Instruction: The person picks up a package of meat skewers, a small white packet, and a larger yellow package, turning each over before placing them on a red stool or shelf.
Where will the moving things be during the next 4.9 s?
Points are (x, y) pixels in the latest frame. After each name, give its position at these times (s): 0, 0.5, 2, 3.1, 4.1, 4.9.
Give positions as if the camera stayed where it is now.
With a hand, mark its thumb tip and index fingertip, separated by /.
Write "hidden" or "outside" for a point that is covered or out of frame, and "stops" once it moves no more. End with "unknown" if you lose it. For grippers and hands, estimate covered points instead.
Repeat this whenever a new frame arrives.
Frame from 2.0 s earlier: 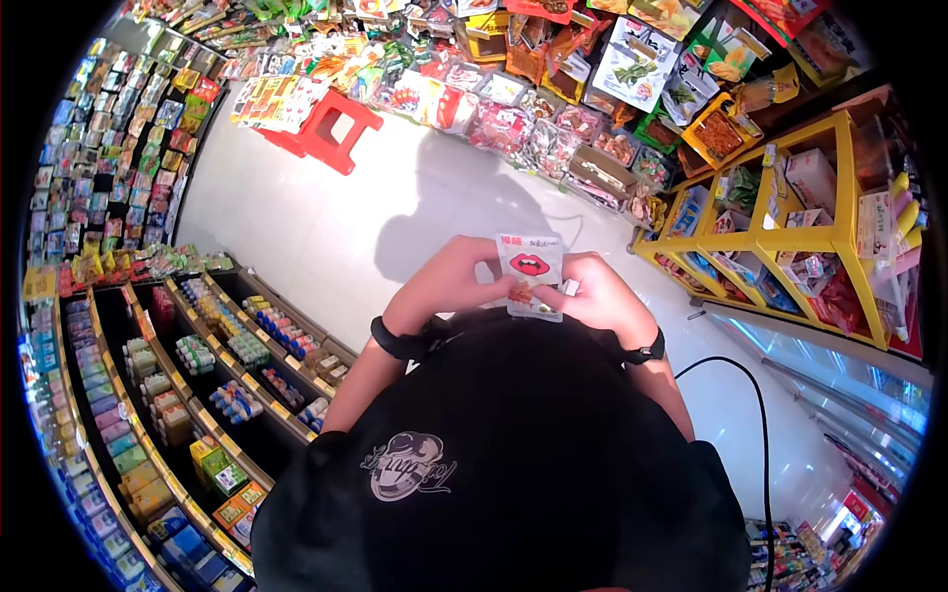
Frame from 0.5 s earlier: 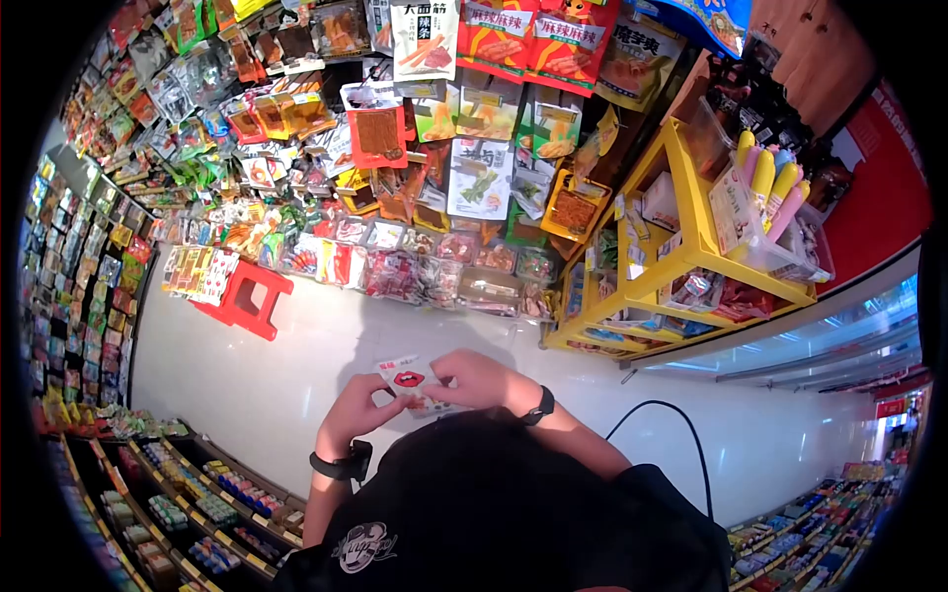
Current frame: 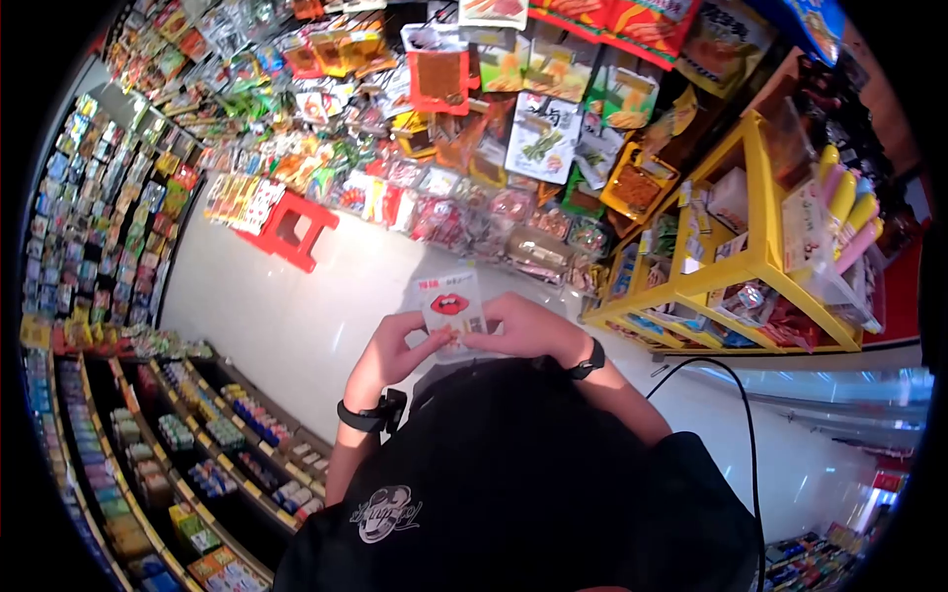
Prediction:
white snack packet with red lips: (452, 312) (444, 317) (228, 357) (195, 248) (200, 231) (260, 216)
left hand: (446, 338)/(449, 327) (443, 348)/(448, 334) (232, 373)/(236, 364) (191, 260)/(197, 258) (191, 235)/(194, 242) (253, 225)/(253, 219)
right hand: (471, 342)/(472, 335) (467, 341)/(464, 333) (235, 365)/(237, 364) (199, 243)/(203, 247) (204, 233)/(208, 237) (261, 219)/(263, 225)

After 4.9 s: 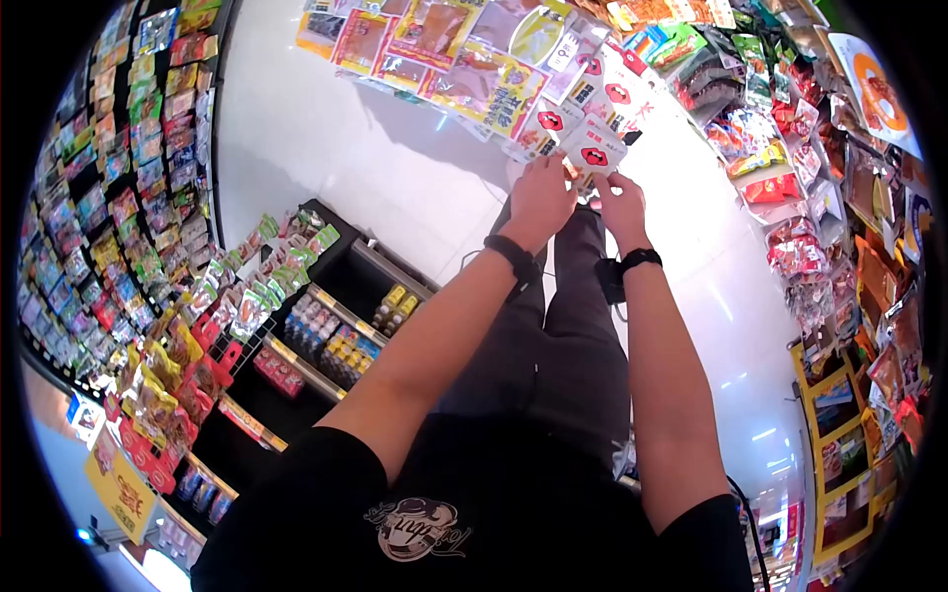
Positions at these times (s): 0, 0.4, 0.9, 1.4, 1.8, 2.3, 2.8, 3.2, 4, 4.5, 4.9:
white snack packet with red lips: (591, 160) (594, 163) (597, 165) (598, 167) (602, 165) (602, 175) (616, 181) (626, 231) (629, 321) (694, 369) (738, 330)
white snack packet with red lips: (545, 129) (545, 129) (554, 131) (574, 148) (581, 149) hidden hidden hidden hidden hidden hidden
left hand: (572, 188)/(561, 156) (570, 190)/(566, 159) (546, 166)/(535, 129) (563, 187)/(562, 153) (567, 176)/(553, 136) (581, 188)/(580, 157) (599, 195)/(593, 165) (619, 238)/(618, 204) (621, 328)/(622, 312) (689, 367)/(696, 356) (735, 333)/(738, 316)
right hand: (596, 174)/(597, 187) (600, 178)/(600, 184) (599, 178)/(604, 180) (594, 178)/(600, 180) (595, 178)/(599, 188) (593, 191)/(599, 189) (611, 193)/(612, 192) (627, 244)/(624, 235) (628, 330)/(624, 319) (691, 375)/(695, 365) (735, 337)/(738, 331)

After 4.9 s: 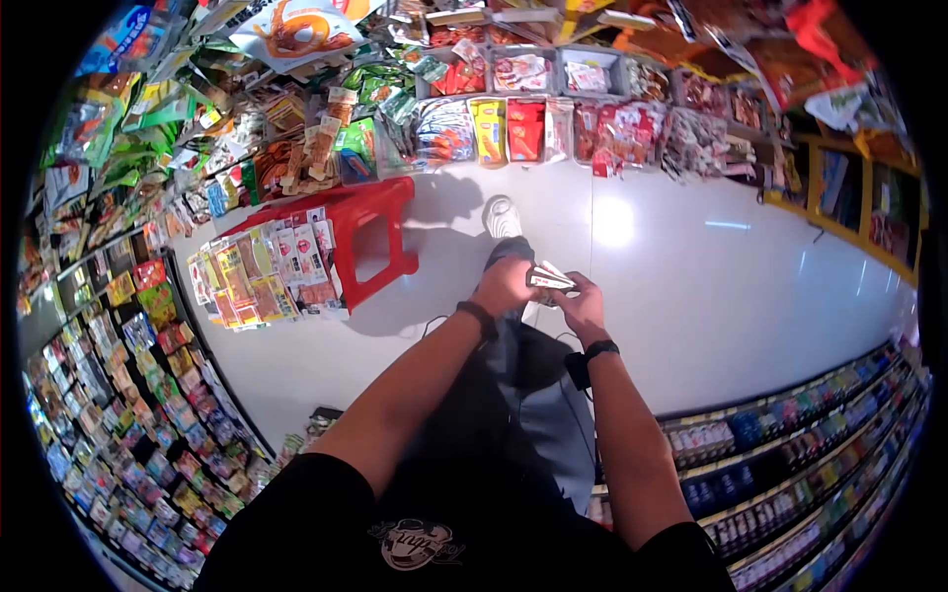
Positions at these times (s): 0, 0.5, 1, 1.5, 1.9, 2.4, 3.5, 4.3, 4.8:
white snack packet with red lips: (550, 281) (563, 166) (556, 125) (562, 119) (565, 112) (560, 113) hidden hidden hidden
left hand: (544, 288)/(535, 271) (560, 169)/(548, 161) (560, 132)/(548, 130) (553, 125)/(546, 124) (550, 118)/(545, 120) (554, 127)/(549, 109) (466, 300)/(466, 296) (327, 318)/(331, 312) (306, 289)/(305, 285)
right hand: (552, 291)/(558, 280) (569, 171)/(572, 160) (562, 127)/(564, 116) (563, 121)/(565, 117) (565, 115)/(571, 106) (578, 131)/(586, 128) unknown

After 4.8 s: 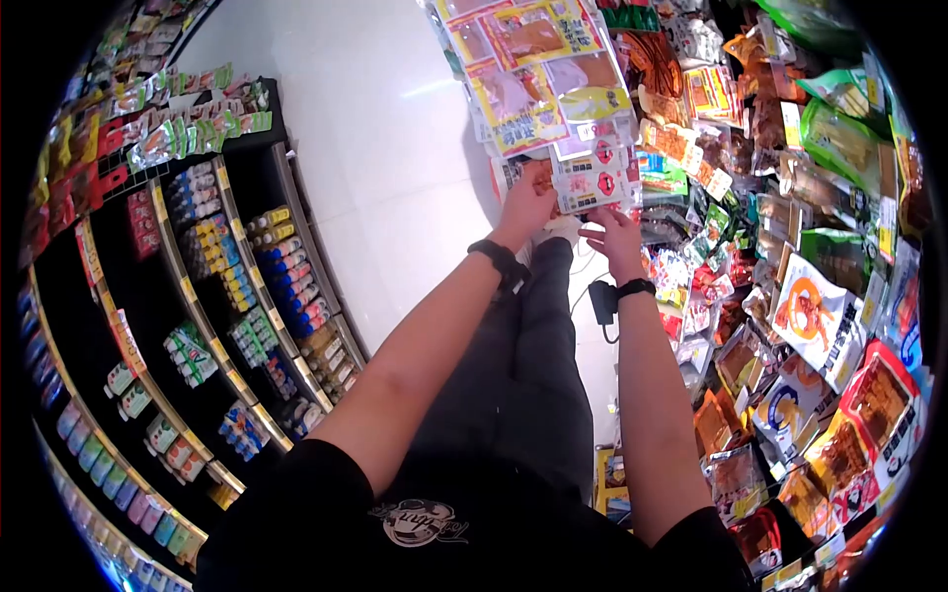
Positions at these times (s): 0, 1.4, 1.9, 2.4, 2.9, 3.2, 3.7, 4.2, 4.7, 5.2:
bunch of white packets with red lips: (590, 186) (604, 203) (488, 314) (329, 445) (262, 407) (174, 328) (115, 197) hidden hidden hidden
left hand: (554, 188)/(550, 172) (575, 227)/(562, 234) (460, 331)/(470, 308) (324, 481)/(331, 459) (256, 440)/(262, 417) (152, 357)/(163, 333) (90, 197)/(96, 182) unknown
right hand: (600, 208)/(595, 208) (609, 212)/(606, 212) (479, 334)/(484, 323) (298, 481)/(312, 461) (235, 449)/(250, 422) (138, 360)/(158, 334) (85, 227)/(106, 206) unknown

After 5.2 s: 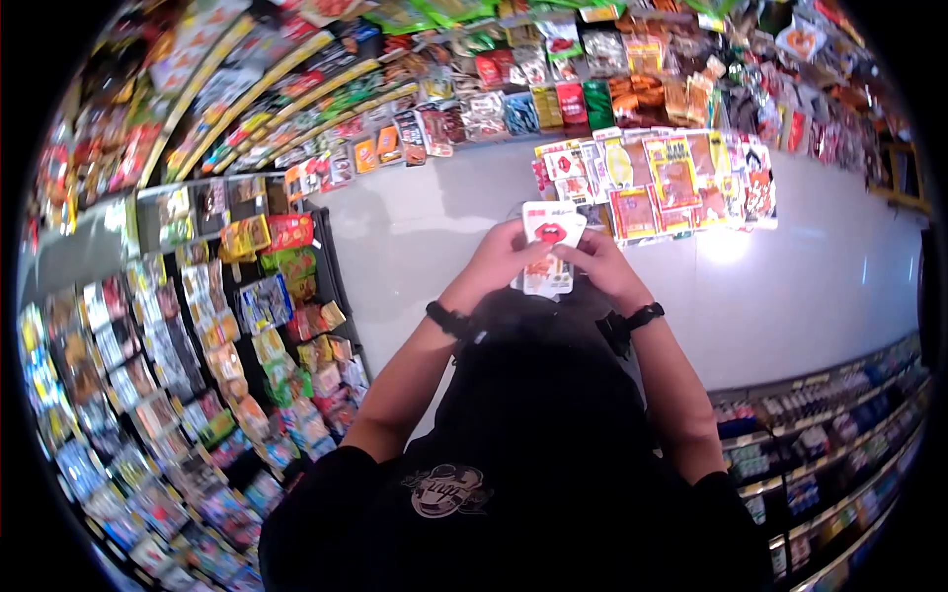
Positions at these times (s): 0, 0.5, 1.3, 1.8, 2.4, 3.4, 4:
bunch of white packets with red lips: (550, 247) (582, 196) (581, 190) (539, 191) (503, 238) (571, 517) (624, 544)
left hand: (548, 246)/(552, 229) (564, 158)/(562, 149) (564, 177)/(565, 172) (520, 187)/(524, 180) (503, 225)/(515, 208) (574, 538)/(615, 520) (625, 562)/(642, 551)
right hand: (561, 248)/(552, 240) (588, 198)/(583, 202) (584, 190)/(590, 191) (544, 193)/(548, 184) (501, 246)/(524, 219) (565, 515)/(597, 497) (613, 540)/(640, 529)

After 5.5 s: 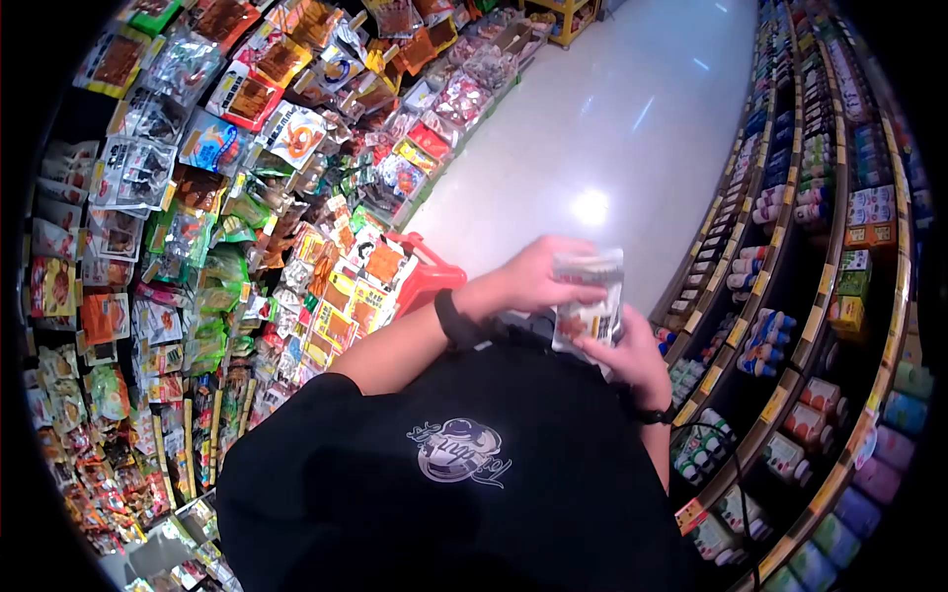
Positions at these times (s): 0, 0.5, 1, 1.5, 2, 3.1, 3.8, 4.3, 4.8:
bunch of white packets with red lips: (588, 300) (574, 179) (551, 77) (484, 35) outside (450, 72) (439, 123) stops
left hand: (599, 300)/(610, 272) (580, 181)/(580, 156) (553, 70)/(556, 62) (486, 35)/(488, 28) outside/(448, 1) (445, 79)/(442, 81) (445, 124)/(436, 131) stops
right hand: (581, 340)/(583, 309) (586, 214)/(576, 188) (555, 91)/(559, 85) (497, 45)/(500, 45) outside (455, 68)/(453, 67) (441, 116)/(436, 116) (442, 116)/(435, 114) (440, 122)/(436, 122)

